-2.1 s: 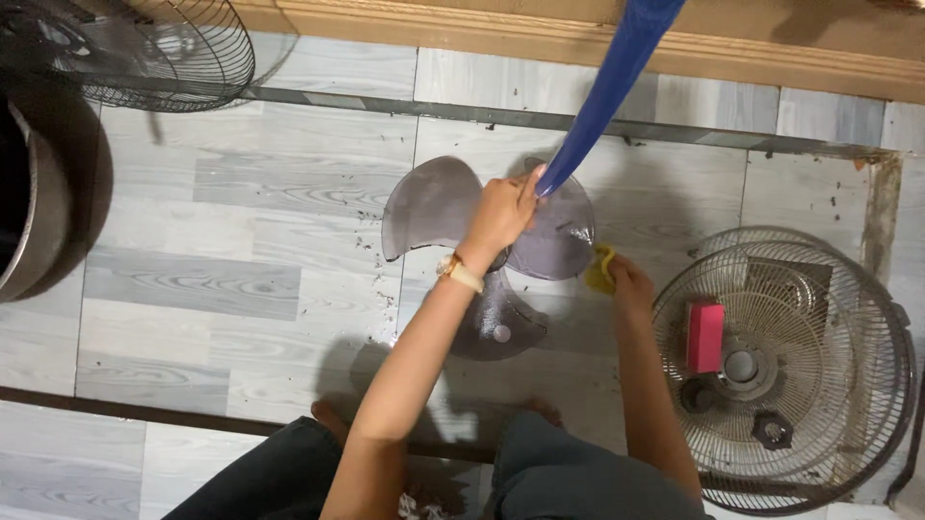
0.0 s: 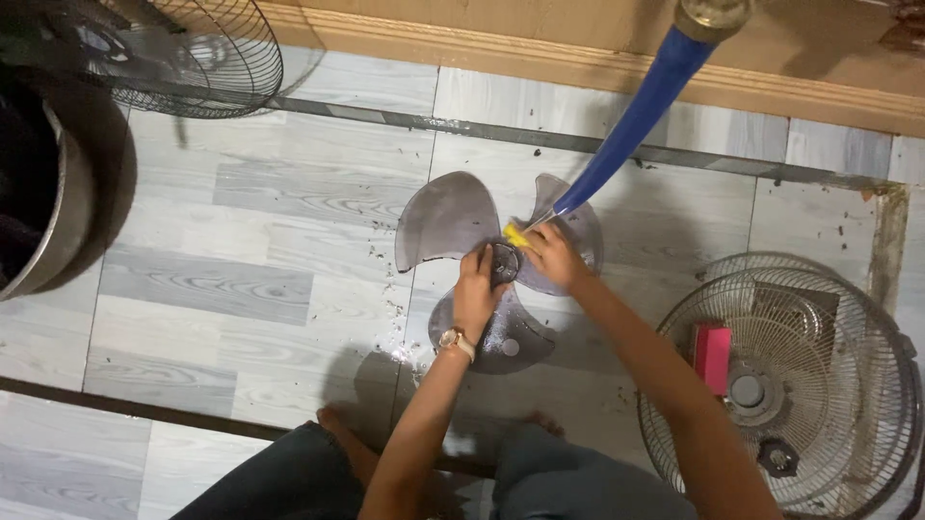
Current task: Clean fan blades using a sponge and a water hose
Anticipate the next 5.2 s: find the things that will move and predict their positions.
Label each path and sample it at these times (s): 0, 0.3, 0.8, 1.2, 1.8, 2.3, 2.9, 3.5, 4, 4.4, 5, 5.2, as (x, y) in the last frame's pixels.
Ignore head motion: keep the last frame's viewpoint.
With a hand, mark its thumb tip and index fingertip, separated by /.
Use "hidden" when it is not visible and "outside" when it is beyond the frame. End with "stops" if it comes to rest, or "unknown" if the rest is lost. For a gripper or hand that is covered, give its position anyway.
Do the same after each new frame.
translucent three-blade fan propeller: (500, 261) (498, 264) (487, 294) (491, 301) (478, 316) (473, 312) (461, 298) (461, 288) (452, 295) (439, 284) (446, 293) (444, 290)
yellow sponge: (516, 237) (606, 201) (582, 233) (534, 227) (550, 193) (537, 217) (532, 206) (498, 279) (593, 201) (542, 268) (566, 214) (557, 224)
left hand: (508, 288)/(490, 249) (489, 275)/(467, 273) (499, 287)/(480, 280) (503, 299)/(474, 302) (472, 319)/(462, 313) (463, 311)/(459, 299) (447, 299)/(444, 289) (447, 287)/(441, 280) (440, 296)/(437, 285) (427, 289)/(426, 282) (428, 295)/(429, 289) (425, 290)/(420, 285)
right hand: (522, 249)/(523, 236) (599, 213)/(606, 205) (585, 239)/(587, 230) (537, 225)/(539, 215) (566, 200)/(567, 197) (552, 213)/(555, 198) (514, 261)/(515, 244) (508, 285)/(501, 279) (589, 207)/(598, 203) (548, 276)/(541, 268) (573, 218)/(567, 198) (572, 226)/(566, 211)

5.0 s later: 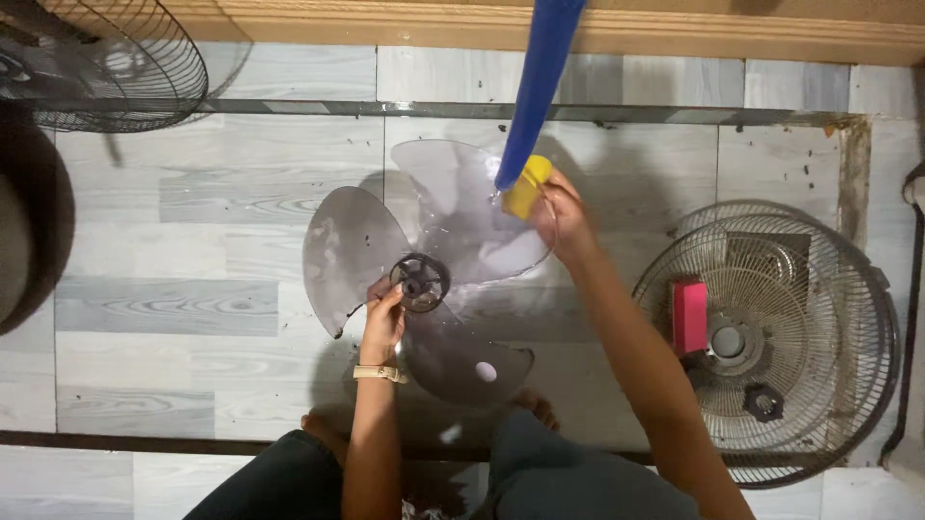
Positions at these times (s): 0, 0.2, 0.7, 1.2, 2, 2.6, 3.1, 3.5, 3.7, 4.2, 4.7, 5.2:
translucent three-blade fan propeller: (419, 282) (418, 279) (419, 231) (449, 211) (452, 190) (451, 249) (439, 240) (436, 244) (416, 239) (424, 261) (424, 267) (433, 241)
yellow sponge: (526, 188) (521, 199) (588, 207) (494, 238) (549, 192) (546, 172) (511, 197) (484, 217) (548, 203) (512, 191) hidden hidden
left hand: (400, 286)/(400, 279) (396, 281)/(392, 276) (414, 235)/(380, 232) (461, 211)/(423, 211) (532, 292)/(471, 258) (445, 251)/(433, 229) (433, 223)/(437, 223) (433, 230)/(435, 225) (413, 226)/(419, 217) (421, 252)/(424, 240) (429, 267)/(428, 252) (429, 233)/(436, 221)
right hand: (534, 191)/(525, 171) (536, 199)/(529, 184) (599, 208)/(601, 195) (492, 258)/(488, 241) (554, 204)/(559, 200) (564, 174)/(565, 157) (518, 207)/(515, 200) (497, 236)/(481, 219) (553, 212)/(548, 198) (491, 214)/(481, 192) (458, 237)/(484, 235) (471, 161)/(507, 169)

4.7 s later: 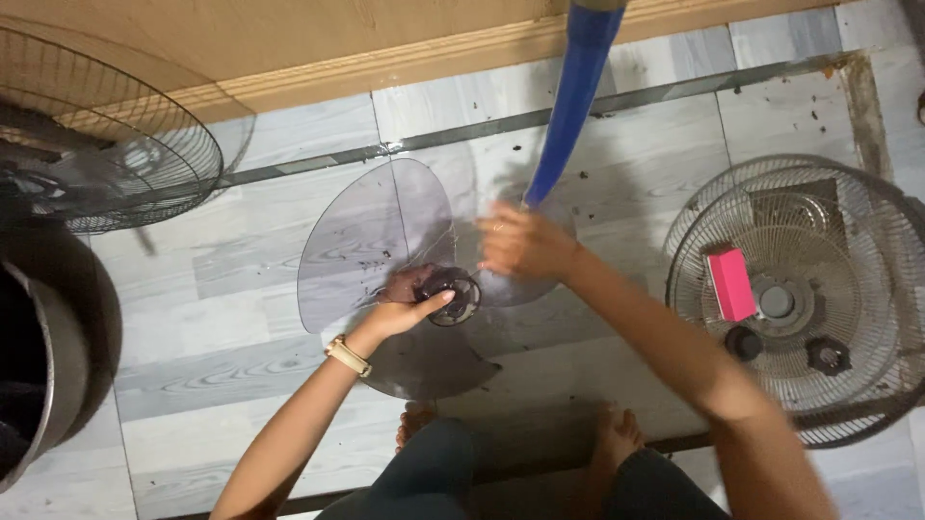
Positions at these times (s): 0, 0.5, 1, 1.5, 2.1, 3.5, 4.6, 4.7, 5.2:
translucent three-blade fan propeller: (449, 295) (453, 269) (442, 267) (436, 289) (399, 287) (412, 265) (414, 293) (396, 278) (390, 265)
yellow sponge: hidden hidden hidden (520, 145) (521, 213) (537, 213) (539, 199) (545, 221) (572, 194)
left hand: (454, 295)/(450, 280) (448, 263)/(452, 250) (436, 264)/(442, 247) (433, 285)/(435, 275) (393, 280)/(393, 269) (399, 257)/(406, 249) (407, 282)/(404, 267) (383, 268)/(385, 254) (394, 280)/(375, 273)
right hand: (476, 260)/(500, 253) (473, 187)/(508, 187) (483, 97)/(500, 135) (536, 129)/(515, 140) (536, 190)/(537, 183) (540, 218)/(535, 211) (540, 209)/(534, 189) (548, 228)/(539, 214) (578, 170)/(566, 176)

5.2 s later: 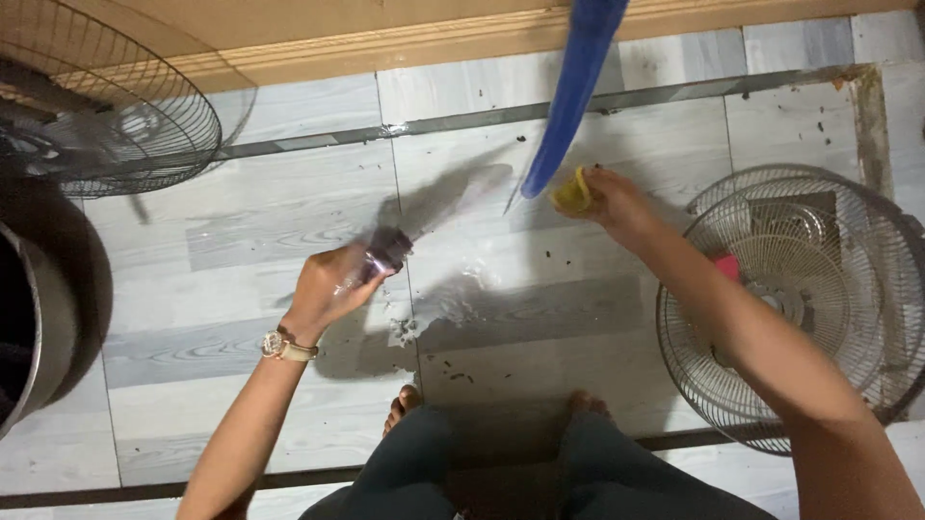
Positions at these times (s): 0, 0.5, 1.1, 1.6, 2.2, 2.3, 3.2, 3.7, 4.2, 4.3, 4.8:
translucent three-blade fan propeller: (386, 251) (419, 276) (434, 279) (434, 275) (439, 268) (448, 270) (479, 266) (445, 279) (451, 274) (452, 276) (457, 280)
yellow sponge: (572, 192) (553, 187) (560, 224) (526, 208) (556, 226) (546, 243) (580, 214) (581, 179) (492, 221) (482, 246) (481, 216)
left hand: (388, 267)/(370, 259) (419, 284)/(421, 277) (439, 287)/(439, 284) (438, 284)/(440, 275) (442, 279)/(443, 272) (448, 280)/(449, 273) (436, 296)/(460, 286) (458, 297)/(426, 263) (458, 287)/(433, 257) (458, 292)/(433, 257) (464, 299)/(451, 270)
right hand: (580, 168)/(568, 174) (569, 161)/(553, 174) (585, 191)/(579, 233) (517, 200)/(497, 181) (540, 205)/(545, 209) (537, 215)/(539, 219) (573, 189)/(570, 188) (567, 176)/(571, 167) (495, 238)/(493, 226) (494, 254)/(482, 245) (484, 227)/(480, 216)

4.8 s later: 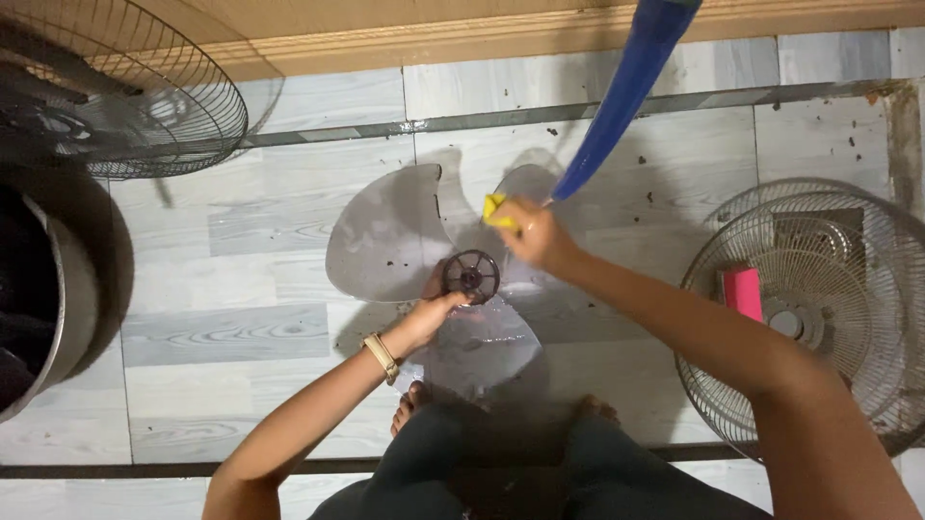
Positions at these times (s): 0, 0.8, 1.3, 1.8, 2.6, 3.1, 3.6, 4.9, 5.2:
translucent three-blade fan propeller: (471, 276) (464, 285) (459, 259) (463, 271) (438, 258) (432, 248) (452, 252) (477, 281) (484, 279)
yellow sponge: (499, 212) (494, 256) (541, 177) (522, 173) (537, 178) (557, 252) (503, 262) (573, 149) (578, 165)
left hand: (478, 295)/(466, 266) (470, 297)/(456, 288) (461, 272)/(438, 237) (467, 293)/(443, 247) (442, 279)/(421, 233) (431, 268)/(422, 233) (443, 269)/(444, 267) (456, 298)/(478, 264) (464, 291)/(493, 263)
right hand: (502, 224)/(498, 213) (498, 276)/(489, 265) (538, 200)/(538, 188) (528, 177)/(523, 179) (537, 200)/(535, 189) (554, 254)/(565, 259) (549, 262)/(530, 258) (571, 158)/(576, 159) (580, 165)/(581, 152)

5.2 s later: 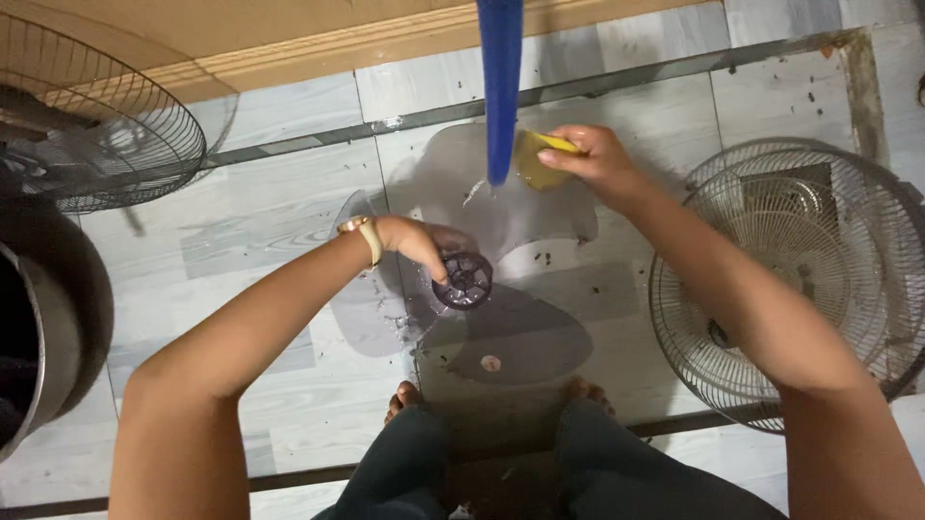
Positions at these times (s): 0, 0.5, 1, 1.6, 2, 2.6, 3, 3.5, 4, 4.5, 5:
translucent three-blade fan propeller: (461, 279) (445, 226) (435, 257) (443, 280) (445, 284) (446, 287) (442, 288) (452, 274) (461, 275) (458, 279) (458, 285)
yellow sponge: (542, 157) (573, 147) (552, 195) (537, 185) (507, 202) (521, 199) (580, 165) (518, 189) (488, 229) (495, 185) (519, 184)
left hand: (442, 292)/(471, 262) (396, 214)/(375, 183) (415, 283)/(412, 285) (436, 277)/(440, 269) (435, 303)/(437, 292) (436, 299)/(441, 287) (430, 299)/(440, 296) (444, 285)/(434, 253) (458, 296)/(445, 269) (457, 288)/(435, 250) (457, 300)/(436, 260)
right hand: (543, 157)/(543, 144) (576, 133)/(574, 137) (560, 180)/(554, 186) (537, 180)/(534, 172) (504, 212)/(508, 197) (528, 180)/(525, 173) (574, 161)/(583, 156) (509, 215)/(513, 205) (492, 240)/(489, 241) (500, 217)/(495, 210) (516, 215)/(514, 204)

